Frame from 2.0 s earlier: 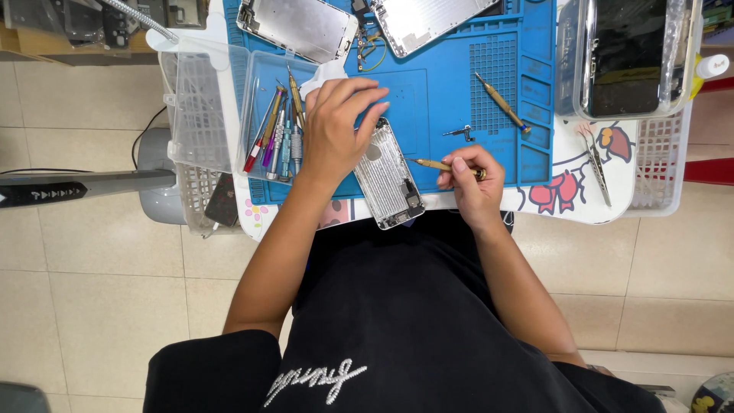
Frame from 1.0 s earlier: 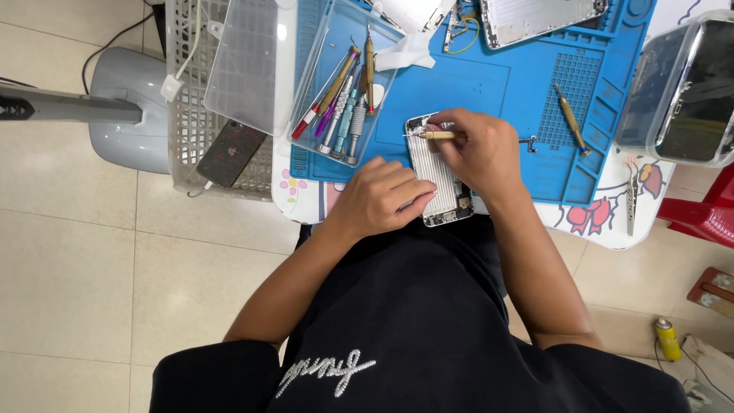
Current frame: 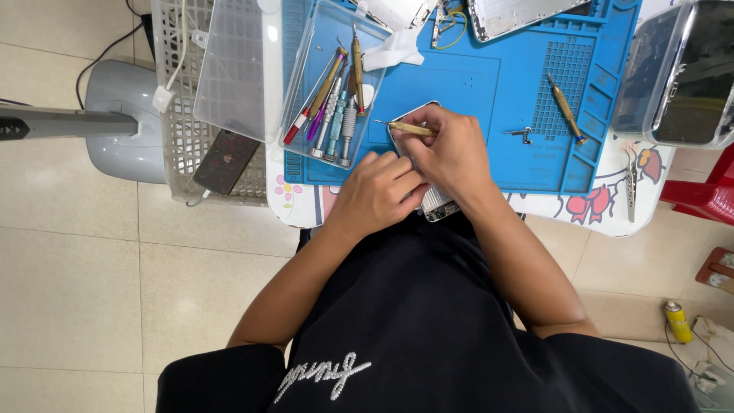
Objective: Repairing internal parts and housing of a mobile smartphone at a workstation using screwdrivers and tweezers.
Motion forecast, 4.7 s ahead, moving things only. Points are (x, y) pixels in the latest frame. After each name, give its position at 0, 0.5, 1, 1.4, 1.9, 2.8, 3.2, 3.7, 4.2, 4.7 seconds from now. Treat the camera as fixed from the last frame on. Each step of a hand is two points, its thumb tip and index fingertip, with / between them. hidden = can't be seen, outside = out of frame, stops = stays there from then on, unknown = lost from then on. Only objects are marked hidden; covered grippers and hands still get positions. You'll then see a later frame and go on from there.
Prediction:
gold precision screwdriver: (409, 128) (407, 126) (409, 127) (416, 137) (408, 137) (446, 114) (512, 77) (554, 129) (569, 137) (547, 175)
left hand: (427, 188)/(420, 182) (427, 187)/(420, 179) (425, 187)/(419, 181) (425, 187)/(421, 180) (427, 186)/(422, 181) (429, 182)/(426, 179) (430, 178)/(430, 174) (441, 175)/(447, 168) (445, 160)/(429, 112) (412, 161)/(416, 90)
right hand: (398, 131)/(406, 122) (394, 128)/(406, 119) (410, 129)/(407, 119) (408, 143)/(411, 126) (412, 137)/(411, 126) (450, 119)/(446, 104) (512, 74)/(518, 61) (546, 131)/(556, 115) (562, 137)/(564, 128) (530, 171)/(528, 167)

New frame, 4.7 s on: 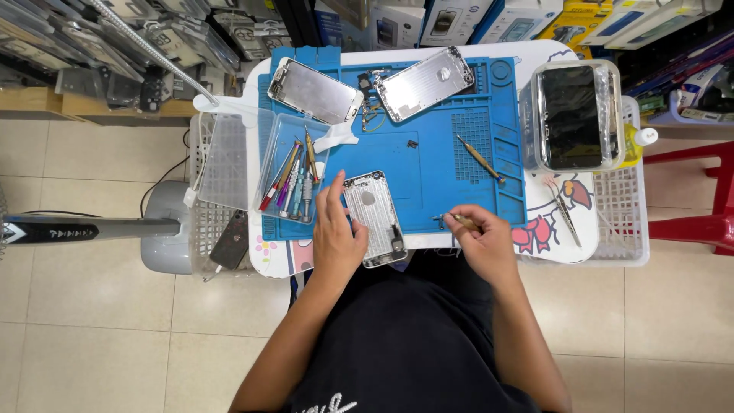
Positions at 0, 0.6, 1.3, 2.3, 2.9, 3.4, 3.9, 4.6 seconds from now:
silver phone back housing: (374, 219) (373, 219) (379, 211) (436, 306) (423, 335) (408, 338) (406, 327) (407, 327)
gold precision screwdriver: (463, 220) (426, 219) (430, 220) (487, 305) (469, 338) (445, 316) (431, 299) (430, 296)
small black flex cable part: hidden hidden hidden (439, 299) (432, 334) (421, 314) hidden hidden
left hand: (352, 221)/(339, 171) (363, 248)/(346, 216) (369, 247)/(378, 259) (416, 349)/(439, 326) (398, 304)/(431, 317) (406, 304)/(436, 324) (404, 294)/(430, 290) (403, 294)/(424, 304)
right hand: (449, 219)/(448, 217) (404, 226)/(402, 227) (413, 223)/(411, 223) (459, 302)/(460, 298) (445, 333)/(446, 325) (444, 318)/(433, 304) (432, 306)/(427, 289) (428, 297)/(425, 288)

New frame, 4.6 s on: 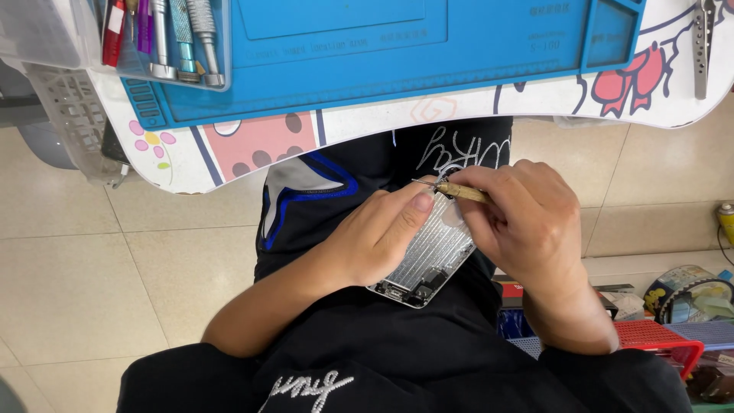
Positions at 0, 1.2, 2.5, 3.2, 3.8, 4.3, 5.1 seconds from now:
gold precision screwdriver: (464, 192) (525, 181) (488, 205) (484, 206) (484, 217) (486, 216) (510, 246)
left hand: (425, 194)/(451, 200) (427, 195)/(459, 196) (430, 196)/(446, 223) (430, 195)/(437, 226) (442, 208)/(434, 230) (448, 207)/(448, 194) (454, 215)/(447, 207)
right hand: (458, 191)/(459, 179) (498, 186)/(510, 191) (463, 200)/(493, 207) (465, 191)/(486, 195) (452, 190)/(483, 201) (454, 189)/(483, 201) (468, 204)/(501, 222)

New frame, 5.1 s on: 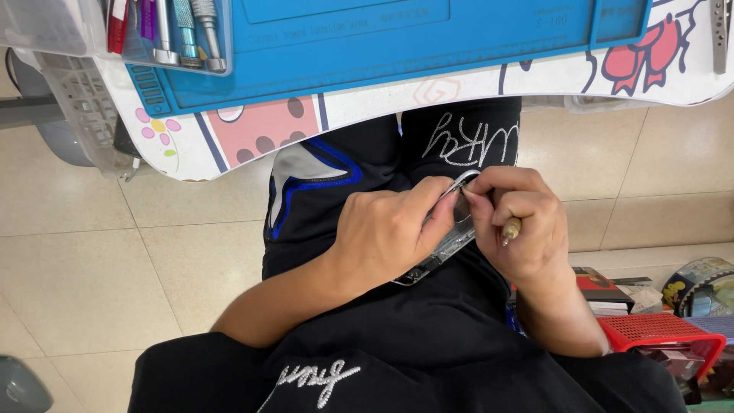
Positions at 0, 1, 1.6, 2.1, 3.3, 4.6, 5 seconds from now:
silver phone back housing: (438, 232) (460, 224) (465, 223) (459, 219) (467, 215) (444, 252) (440, 244)
gold precision screwdriver: (512, 228) (583, 216) (592, 206) (580, 187) (566, 194) (571, 193) (565, 180)
left hand: (454, 197)/(446, 189) (462, 220)/(471, 190) (466, 224)/(474, 193) (465, 214)/(451, 202) (455, 206)/(470, 175) (451, 189)/(472, 173) (447, 185)/(467, 173)
right hand: (469, 187)/(502, 204) (474, 221)/(542, 208) (485, 220)/(545, 209) (484, 209)/(538, 201) (478, 206)/(524, 201) (544, 252)/(523, 204) (529, 242)/(519, 199)

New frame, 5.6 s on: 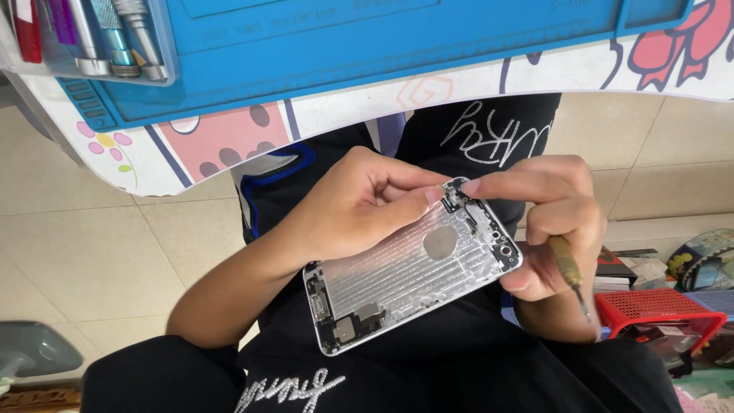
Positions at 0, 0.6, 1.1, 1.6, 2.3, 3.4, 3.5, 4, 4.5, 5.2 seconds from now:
silver phone back housing: (412, 266) (415, 275) (414, 277) (413, 274) (404, 268) (358, 157) (364, 147) (367, 126) (365, 120) (365, 119)
gold precision screwdriver: (564, 259) (545, 255) (546, 257) (559, 230) (540, 219) outside outside outside outside outside
small black flex cable part: (452, 201) (453, 209) (451, 213) (453, 209) (444, 202) (376, 63) (382, 51) (385, 37) (375, 29) (373, 28)
left hand: (434, 196)/(458, 185) (437, 206)/(460, 198) (438, 208)/(459, 201) (440, 204)/(455, 202) (429, 196)/(446, 192) (359, 60)/(377, 53) (360, 49)/(379, 42) (368, 31)/(383, 22) (355, 28)/(368, 19) (351, 27)/(366, 14)
right hand: (500, 273)/(535, 217) (516, 305)/(513, 221) (513, 317)/(510, 227) (520, 307)/(522, 209) (503, 283)/(505, 202) (515, 63)/outside (510, 37)/outside outside outside outside

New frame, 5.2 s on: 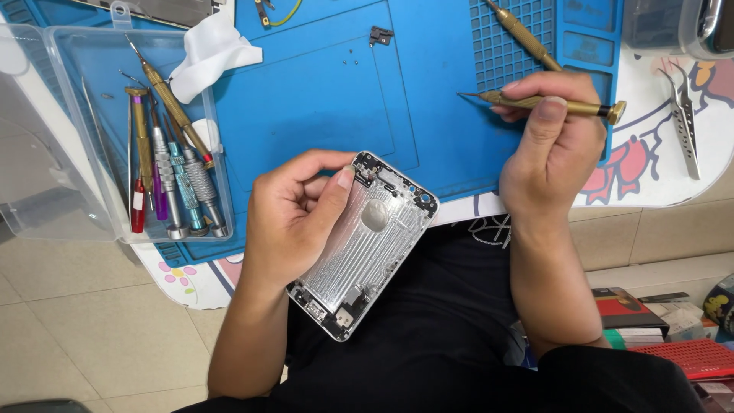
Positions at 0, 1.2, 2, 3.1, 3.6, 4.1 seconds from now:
silver phone back housing: (362, 245) (369, 248) (369, 246) (380, 227) (389, 210) (391, 210)
gold precision screwdriver: (545, 104) (499, 168) (497, 170) (461, 202) (454, 193) (445, 191)
small black flex cable part: (365, 174) (372, 178) (371, 176) (374, 168) stops
left hand: (347, 177)/(358, 163) (358, 181)/(370, 166) (355, 178)/(367, 164) (363, 172)/(362, 168) stops
right hand: (553, 94)/(518, 95) (487, 160)/(491, 150) (486, 161)/(489, 156) (443, 188)/(462, 175) (437, 185)/(449, 171) (434, 176)/(439, 168)

